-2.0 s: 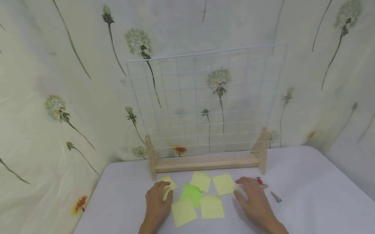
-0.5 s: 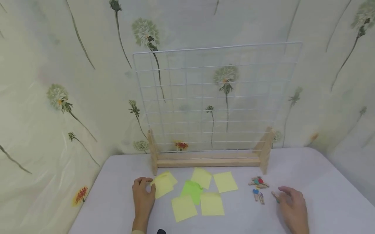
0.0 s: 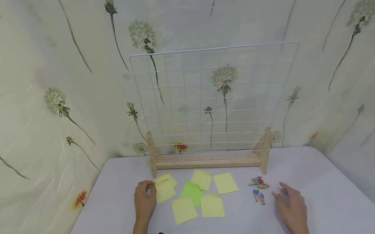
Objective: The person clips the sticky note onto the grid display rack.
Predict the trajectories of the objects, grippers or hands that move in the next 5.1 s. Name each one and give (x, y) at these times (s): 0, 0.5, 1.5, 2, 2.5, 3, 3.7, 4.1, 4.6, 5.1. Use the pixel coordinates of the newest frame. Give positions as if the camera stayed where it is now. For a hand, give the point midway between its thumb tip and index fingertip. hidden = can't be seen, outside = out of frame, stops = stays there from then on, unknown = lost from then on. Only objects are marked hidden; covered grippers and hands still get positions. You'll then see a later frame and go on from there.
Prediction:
yellow sticky note: (164, 192) (165, 193) (168, 186) (171, 186) (171, 186) (173, 184) (171, 177) (172, 173) (172, 167) (172, 163)
left hand: (163, 183) (163, 181) (166, 173) (170, 172) (171, 172) (173, 169) (172, 164) (171, 160) (172, 156) (171, 152)
right hand: (284, 185) (278, 186) (277, 189) (279, 189) (284, 194) (281, 193) (279, 190) stops

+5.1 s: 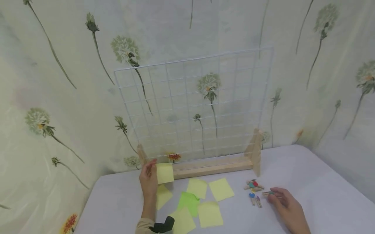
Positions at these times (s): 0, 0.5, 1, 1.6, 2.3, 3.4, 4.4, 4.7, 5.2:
yellow sticky note: (165, 173) (165, 170) (163, 167) (163, 166) stops
wooden clothespin with green decoration: (268, 194) (269, 193) (270, 191) (269, 188) (244, 177) (207, 169) (184, 163) (179, 159) (170, 156)
left hand: (163, 161) (164, 159) (162, 157) stops
right hand: (273, 188) (276, 187) (277, 186) (276, 183) (251, 173) (215, 166) (191, 160) (186, 156) (178, 152)

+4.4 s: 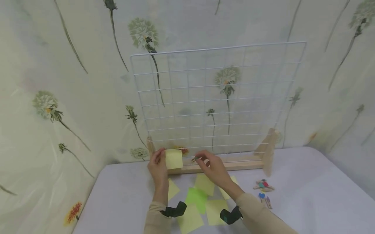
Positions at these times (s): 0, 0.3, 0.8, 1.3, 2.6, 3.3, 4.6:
wooden clothespin with green decoration: (195, 159) (190, 155) (180, 151) (178, 148) (177, 147) stops
right hand: (203, 157) (198, 153) (189, 148) (185, 146) (183, 146) stops

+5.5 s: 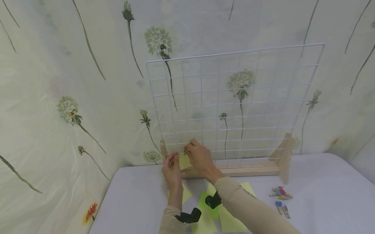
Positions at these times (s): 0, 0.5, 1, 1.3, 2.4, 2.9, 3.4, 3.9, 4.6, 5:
left hand: (185, 152) (186, 153) (186, 153) (186, 155) (210, 173) (217, 181) (220, 186) (221, 188) (220, 191) (218, 186)
right hand: (193, 149) (193, 149) (200, 152) (207, 158) (236, 181) (248, 181) (262, 186) (273, 190) (295, 199) (291, 202)

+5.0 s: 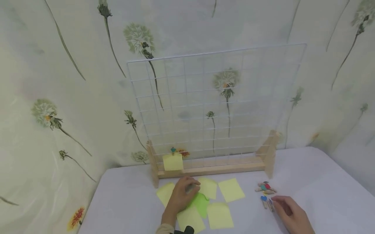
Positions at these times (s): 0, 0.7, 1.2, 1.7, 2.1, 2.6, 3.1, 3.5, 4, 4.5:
green sticky note: (200, 205) (200, 205) (199, 200) (205, 191) (210, 174) (209, 162) stops
wooden clothespin with purple decoration: (271, 205) (271, 205) (271, 205) (271, 205) (269, 202) (269, 203) (269, 200) (268, 182) (254, 174) (243, 168)
left hand: (207, 184) (205, 190) (204, 187) (208, 179) (213, 160) (208, 151) stops
right hand: (276, 197) (275, 201) (277, 195) (270, 193) (270, 197) (272, 198) (276, 196) (274, 178) (262, 169) (250, 165)

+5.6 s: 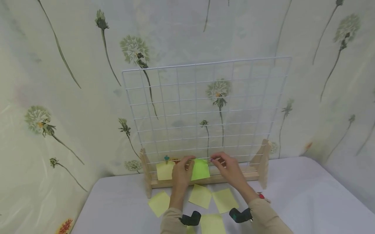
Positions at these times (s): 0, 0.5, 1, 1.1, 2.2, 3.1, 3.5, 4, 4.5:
wooden clothespin with purple decoration: (210, 161) (206, 159) (203, 158) stops
right hand: (218, 158) (213, 156) (211, 155) (211, 155) (207, 154) (207, 153) (217, 156) (236, 173) (249, 179)

